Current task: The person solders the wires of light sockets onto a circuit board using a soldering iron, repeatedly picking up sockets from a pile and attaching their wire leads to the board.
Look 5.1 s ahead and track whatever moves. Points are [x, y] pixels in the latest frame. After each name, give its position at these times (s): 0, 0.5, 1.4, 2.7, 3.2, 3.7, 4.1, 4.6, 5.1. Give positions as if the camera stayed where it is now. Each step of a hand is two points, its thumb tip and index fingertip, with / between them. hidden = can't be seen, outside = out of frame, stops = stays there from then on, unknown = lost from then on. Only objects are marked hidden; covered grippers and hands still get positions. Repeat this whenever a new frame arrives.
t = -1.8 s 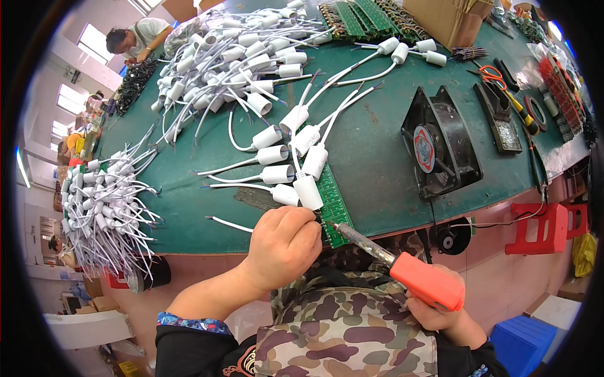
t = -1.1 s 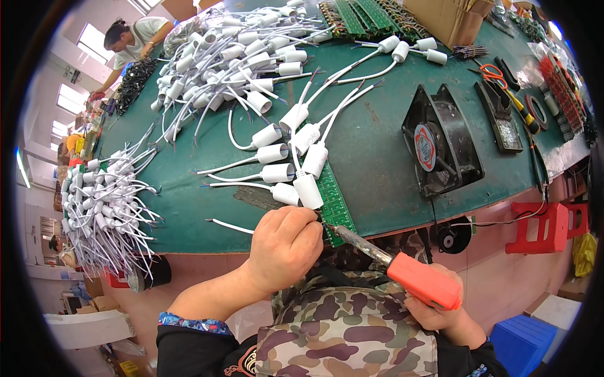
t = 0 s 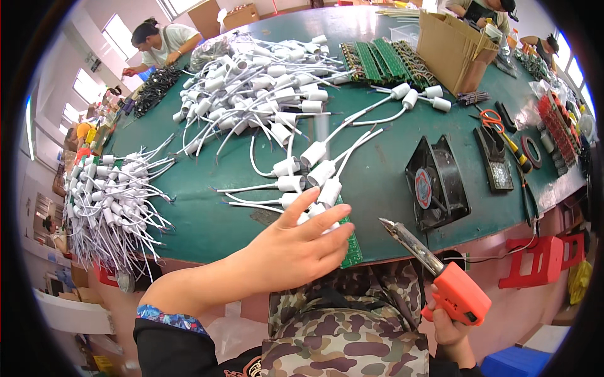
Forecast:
orange soldering gun: [453, 286] [463, 282] [461, 286] [429, 308] [415, 307] [413, 306] [421, 306] stops
white light socket with wire: [329, 229] [343, 227] stops
white light socket with wire: [281, 134] [280, 134] [206, 80] [311, 253] [318, 254] stops
left hand: [328, 253]/[334, 248] [268, 133]/[277, 125] [219, 84]/[203, 76] [320, 265]/[326, 256] [326, 265]/[328, 259] stops
right hand: [435, 312]/[436, 292] [446, 305]/[454, 280] [441, 309]/[448, 285] [411, 333]/[414, 314] [400, 331]/[408, 311] [398, 330]/[408, 310] [404, 332]/[409, 315] stops

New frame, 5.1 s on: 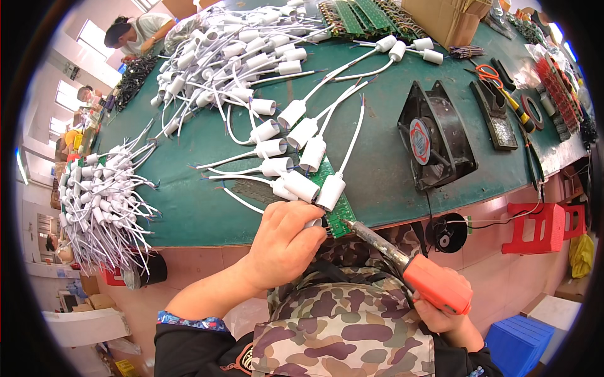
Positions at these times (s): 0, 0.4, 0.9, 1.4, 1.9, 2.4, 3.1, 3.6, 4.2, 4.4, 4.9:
orange soldering gun: [428, 278] [423, 279] [418, 281] [434, 279] [435, 279] [500, 270] hidden hidden [552, 238] [563, 236] [560, 242]
green circuit board with white sockets: [333, 193] [333, 193] [333, 193] [333, 193] [333, 193] [330, 190] [316, 122] [30, 151] [62, 172] hidden hidden
white light socket with wire: [330, 192] [330, 192] [330, 192] [330, 192] [330, 192] [330, 192] [283, 142] hidden hidden hidden hidden
white light socket with wire: [311, 223] [307, 227] [308, 227] [308, 227] [308, 228] [306, 230] [308, 183] hidden hidden hidden hidden
left hand: [316, 238]/[320, 231] [319, 236]/[322, 231] [319, 236]/[323, 231] [322, 236]/[323, 231] [321, 236]/[322, 232] [290, 165]/[316, 152] [237, 109]/[246, 103] [34, 165]/[30, 159] [64, 180]/[59, 179] [82, 114]/[78, 113] [363, 28]/[381, 22]
right hand: [411, 307]/[417, 286] [407, 307]/[414, 285] [404, 306]/[417, 279] [413, 307]/[419, 285] [415, 308]/[419, 288] [473, 300]/[478, 272] unknown

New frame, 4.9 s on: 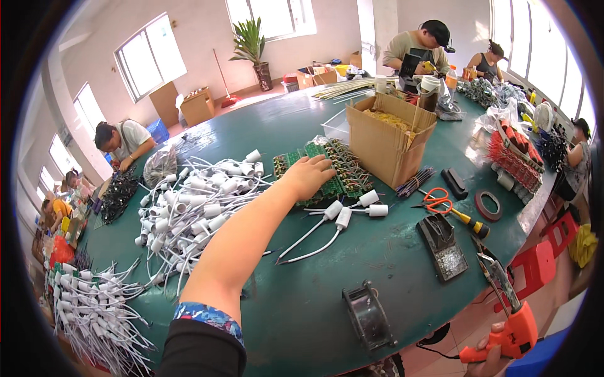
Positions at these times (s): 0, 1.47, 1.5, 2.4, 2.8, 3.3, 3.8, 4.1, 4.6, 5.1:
orange soldering gun: [519, 327] [440, 371] [438, 371] [341, 363] [327, 364] [319, 349] [334, 339] [319, 347] [317, 344] [369, 350]
green circuit board strip: [319, 174] [283, 344] stops
white light socket with wire: hidden [238, 285] [238, 287] [297, 373] [285, 373] [276, 372] [263, 363] [270, 367] [270, 370] [263, 298]
left hand: [316, 182]/[332, 171] [244, 293]/[246, 280] [242, 294]/[244, 282] outside/[303, 362] [302, 374]/[304, 371] [292, 371]/[289, 370] [281, 361]/[279, 362] [287, 365]/[285, 365] [291, 371]/[288, 370] [273, 299]/[269, 297]
right hand: [497, 347]/[508, 326] outside/[423, 370] outside/[421, 369] [320, 373]/[328, 359] [314, 372]/[323, 362] [303, 371]/[318, 350] [310, 368]/[322, 350] [300, 370]/[316, 347] [300, 368]/[308, 355] [331, 374]/[337, 360]

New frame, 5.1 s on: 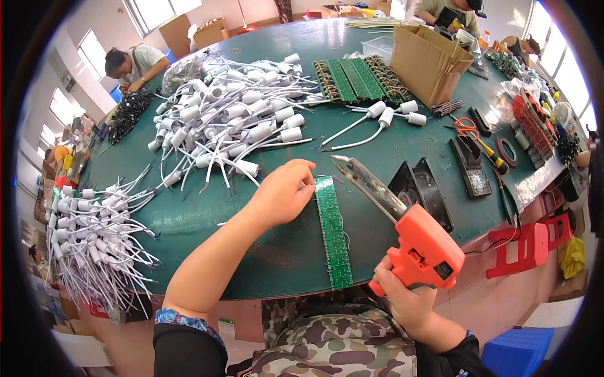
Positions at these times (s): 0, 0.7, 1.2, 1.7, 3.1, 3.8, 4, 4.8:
orange soldering gun: [422, 240] [395, 239] [384, 233] [380, 234] [391, 238] [388, 238] [386, 237] [378, 235]
white light socket with wire: [300, 188] [285, 208] [290, 208] stops
left hand: [311, 189]/[307, 187] [302, 200]/[302, 195] [304, 203]/[306, 197] stops
right hand: [379, 273]/[387, 254] [382, 277]/[383, 243] [376, 266]/[378, 239] [375, 264]/[376, 241] [383, 272]/[385, 241] [375, 272]/[384, 245] [373, 271]/[385, 241] [369, 267]/[379, 235]

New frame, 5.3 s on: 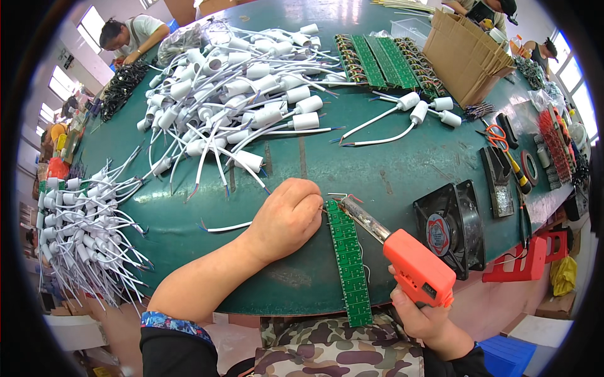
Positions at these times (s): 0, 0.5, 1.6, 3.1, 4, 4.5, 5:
orange soldering gun: [412, 259] [411, 260] [407, 259] [414, 264] [465, 287] [456, 285] [457, 292]
green circuit board strip: [349, 262] [349, 262] [349, 262] [349, 262] [351, 274] [345, 278] [345, 278]
white light socket with wire: [302, 215] [302, 216] [303, 215] [303, 212] [282, 212] [283, 224] [283, 224]
white light socket with wire: [249, 161] [249, 161] [249, 161] [249, 161] [249, 161] [246, 161] [252, 143]
left hand: [315, 210]/[320, 204] [315, 210]/[319, 203] [318, 211]/[318, 206] [319, 210]/[319, 208] [338, 267]/[350, 231] [266, 166]/[270, 146] [262, 155]/[262, 133]
right hand: [398, 294]/[404, 267] [392, 297]/[405, 268] [387, 294]/[405, 264] [399, 300]/[404, 276] [434, 317]/[448, 288] [427, 317]/[444, 285] [427, 321]/[440, 290]

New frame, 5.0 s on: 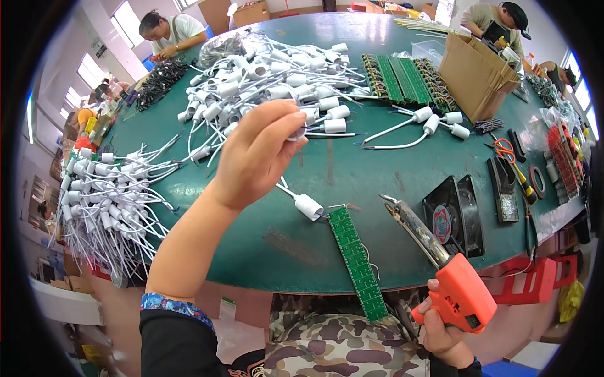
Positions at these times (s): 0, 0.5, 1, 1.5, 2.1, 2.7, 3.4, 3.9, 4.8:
orange soldering gun: [461, 285] [428, 283] [411, 276] [403, 276] [409, 279] [418, 279] [416, 278] [405, 278] [424, 283]
white light socket with wire: [294, 129] [297, 238] [304, 236] stops
left hand: [299, 144]/[302, 123] [317, 238]/[320, 234] [320, 233]/[322, 229] [321, 236]/[323, 231] [321, 236]/[322, 233] [322, 237]/[322, 233] [325, 233]/[323, 232] stops
right hand: [431, 313]/[445, 282] [407, 314]/[407, 288] [400, 303]/[399, 279] [388, 306]/[403, 274] [394, 307]/[403, 284] [399, 309]/[408, 287] [398, 307]/[409, 281] [391, 306]/[406, 274] [402, 312]/[410, 294]

